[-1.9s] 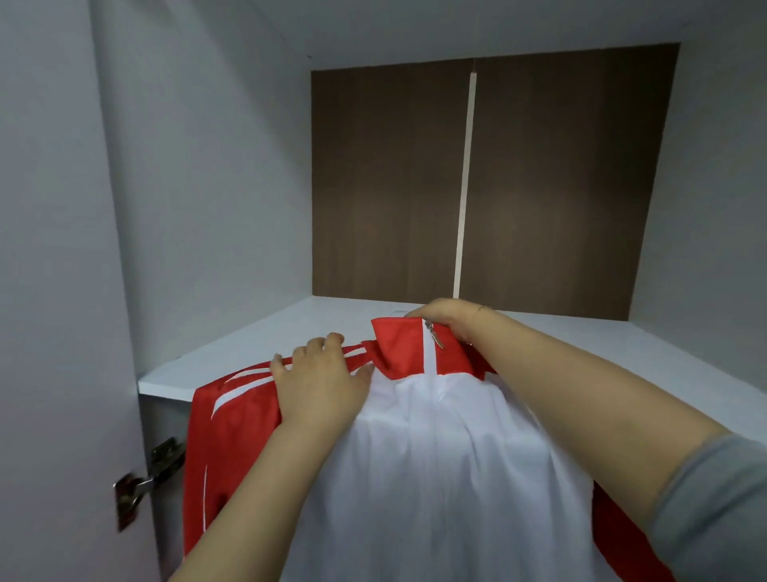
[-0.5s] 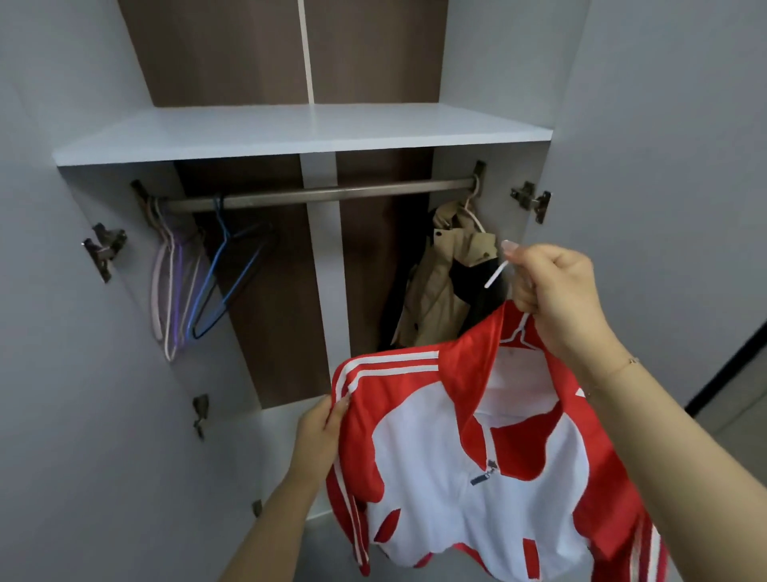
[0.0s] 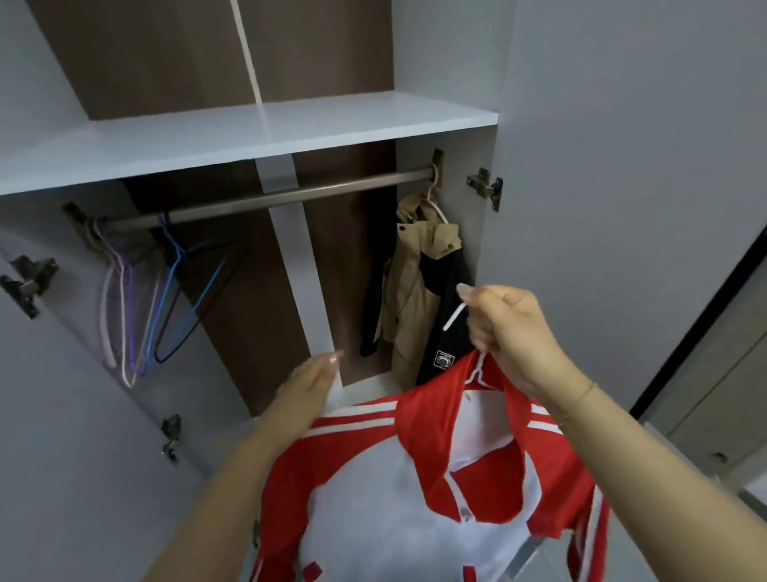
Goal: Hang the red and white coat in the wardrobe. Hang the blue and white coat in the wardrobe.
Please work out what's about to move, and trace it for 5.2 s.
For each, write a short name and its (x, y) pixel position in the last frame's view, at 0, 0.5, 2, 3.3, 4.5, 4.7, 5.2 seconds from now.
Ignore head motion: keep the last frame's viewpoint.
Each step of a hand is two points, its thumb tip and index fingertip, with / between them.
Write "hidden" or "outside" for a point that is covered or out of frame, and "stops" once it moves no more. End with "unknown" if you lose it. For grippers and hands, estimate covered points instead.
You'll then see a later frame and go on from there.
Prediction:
red and white coat: (419, 492) (418, 448) (340, 426) (412, 262) (443, 376) (443, 376) hidden
white hanger: (479, 366) (384, 330) (372, 306) (423, 188) hidden hidden hidden
left hand: (337, 361)/(348, 354) (365, 339)/(376, 350) (344, 289)/(345, 320) (389, 236)/(391, 228) outside unknown
right hand: (461, 287)/(501, 318) (483, 314)/(466, 310) (370, 345)/(376, 360) (427, 225)/(431, 213) outside unknown

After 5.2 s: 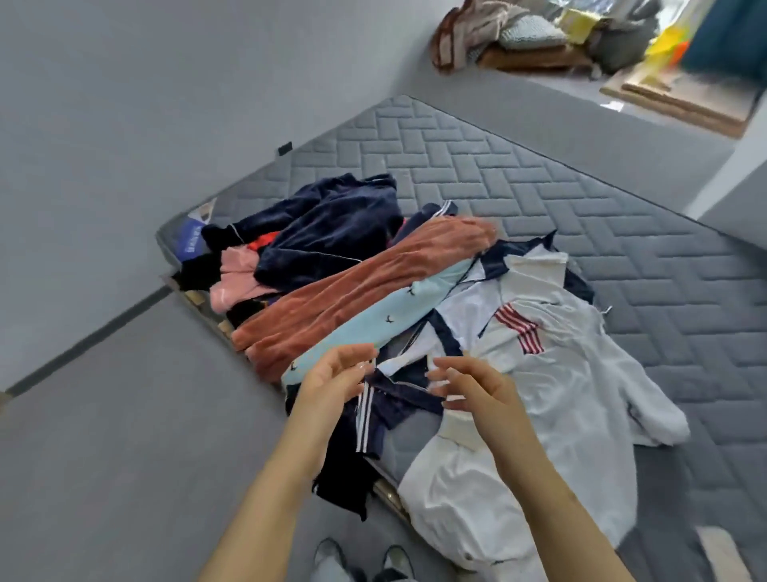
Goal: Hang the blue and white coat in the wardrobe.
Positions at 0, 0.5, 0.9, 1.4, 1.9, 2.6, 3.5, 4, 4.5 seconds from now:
navy blue and white coat: (443, 330) (443, 330) (443, 330) (443, 330) (474, 352) (457, 429) (429, 391) (328, 449) (152, 581)
white sweatshirt with red stripes: (545, 408) (545, 408) (549, 384) (564, 374) (573, 391) (573, 387) (567, 425) stops
left hand: (370, 366)/(379, 350) (513, 354)/(521, 344) (491, 373)/(464, 360) (483, 369)/(493, 362) (470, 352)/(481, 350) (483, 370)/(465, 361) (427, 324)/(441, 331) (266, 503)/(234, 486) outside
right hand: (450, 373)/(433, 365) (578, 371)/(569, 359) (540, 371)/(534, 365) (500, 349)/(496, 338) (563, 388)/(558, 385) (504, 366)/(503, 355) (473, 362)/(471, 366) (334, 434)/(389, 495) (205, 449)/(241, 443)

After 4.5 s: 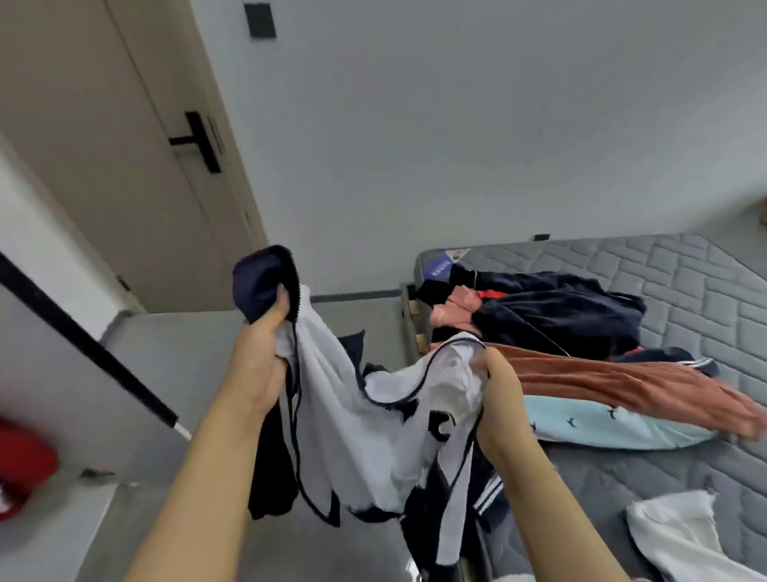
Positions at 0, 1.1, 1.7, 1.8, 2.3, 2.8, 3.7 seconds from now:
navy blue and white coat: (366, 426) outside outside outside outside outside hidden
left hand: (286, 283)/(304, 281) outside outside outside outside unknown
right hand: (465, 365)/(492, 373) outside outside outside outside outside unknown

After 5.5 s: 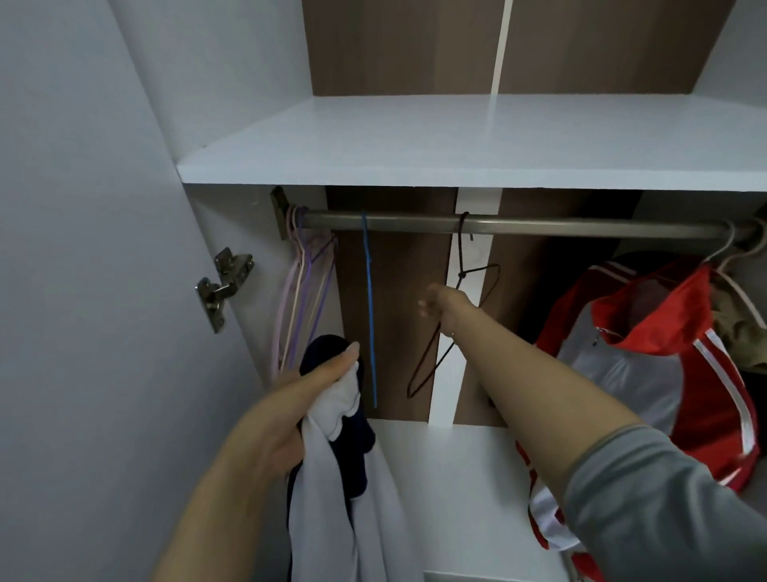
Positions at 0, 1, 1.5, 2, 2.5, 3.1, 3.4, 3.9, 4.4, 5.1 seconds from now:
navy blue and white coat: (342, 474) outside outside outside hidden hidden hidden hidden outside outside
dark purple wire hanger: (455, 306) outside outside hidden hidden hidden hidden hidden hidden outside
left hand: (372, 351)/(365, 370) (445, 432)/(446, 410) outside outside unknown
right hand: (424, 286)/(426, 292) outside unknown

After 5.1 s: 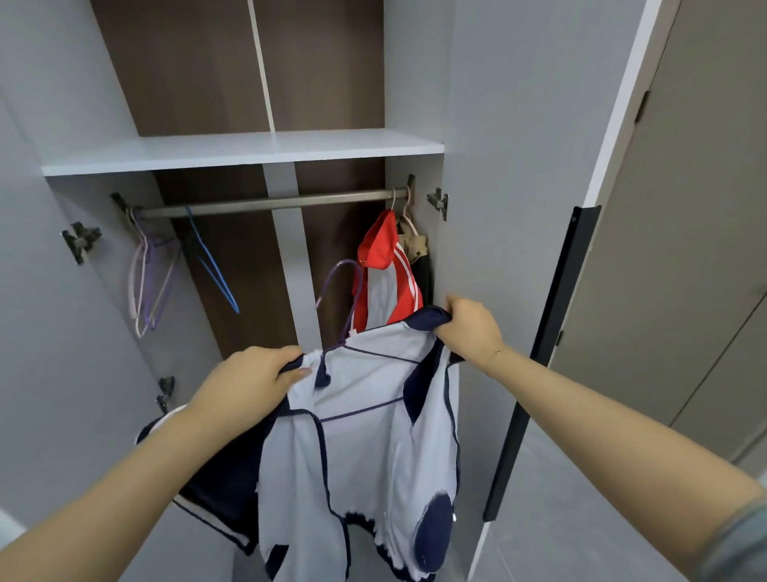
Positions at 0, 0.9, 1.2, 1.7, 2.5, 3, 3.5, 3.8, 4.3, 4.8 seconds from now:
navy blue and white coat: (348, 444) (297, 299) (258, 205) (265, 117) (282, 183) (276, 179) (256, 178) (256, 178) (265, 187) (250, 173)
dark purple wire hanger: (354, 372) (294, 207) (238, 112) (242, 4) (272, 137) (260, 130) stops
left hand: (306, 363)/(278, 378) (253, 197)/(230, 209) (188, 90)/(170, 111) (202, 5)/(194, 7) (247, 129)/(231, 123) (237, 111)/(230, 120) (252, 202)/(260, 193) (256, 270)/(265, 267) (247, 269)/(254, 265) (267, 254)/(272, 249)
right hand: (450, 325)/(454, 322) (301, 198)/(295, 199) (291, 100)/(280, 105) outside (302, 128)/(297, 129) (286, 115)/(283, 122) (305, 208)/(293, 207) (328, 281)/(322, 275) (322, 287)/(328, 294) (300, 259)/(297, 268)

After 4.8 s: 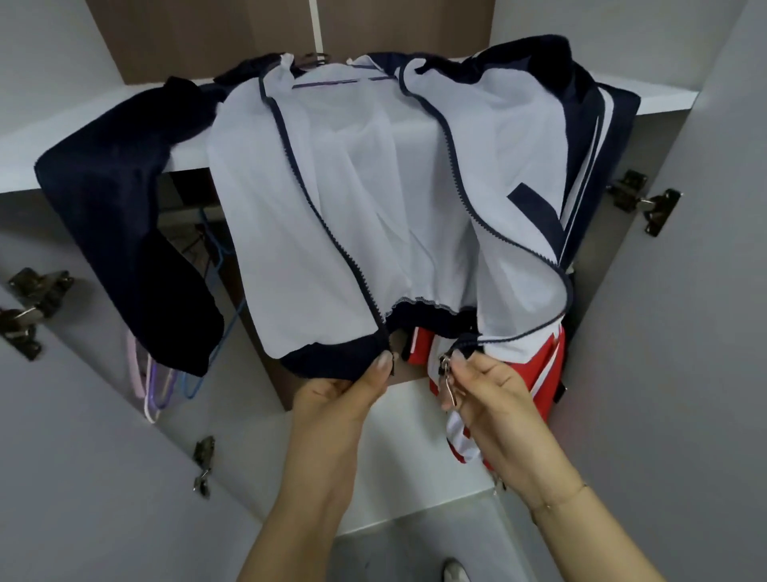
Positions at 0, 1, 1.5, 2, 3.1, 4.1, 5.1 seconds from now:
navy blue and white coat: (378, 210) (450, 198) (414, 211) (401, 238) (400, 216) (382, 148) (351, 216)
dark purple wire hanger: (326, 74) (326, 74) (326, 74) (326, 74) (326, 74) hidden (325, 37)
left hand: (390, 363)/(392, 342) (487, 371)/(487, 364) (442, 382)/(440, 407) (392, 405)/(377, 426) (418, 97)/(374, 130) (381, 109)/(341, 107) (230, 83)/(245, 124)
right hand: (445, 359)/(439, 375) (505, 357)/(495, 389) (449, 400)/(436, 421) (461, 217)/(446, 234) (391, 38)/(391, 49) outside outside

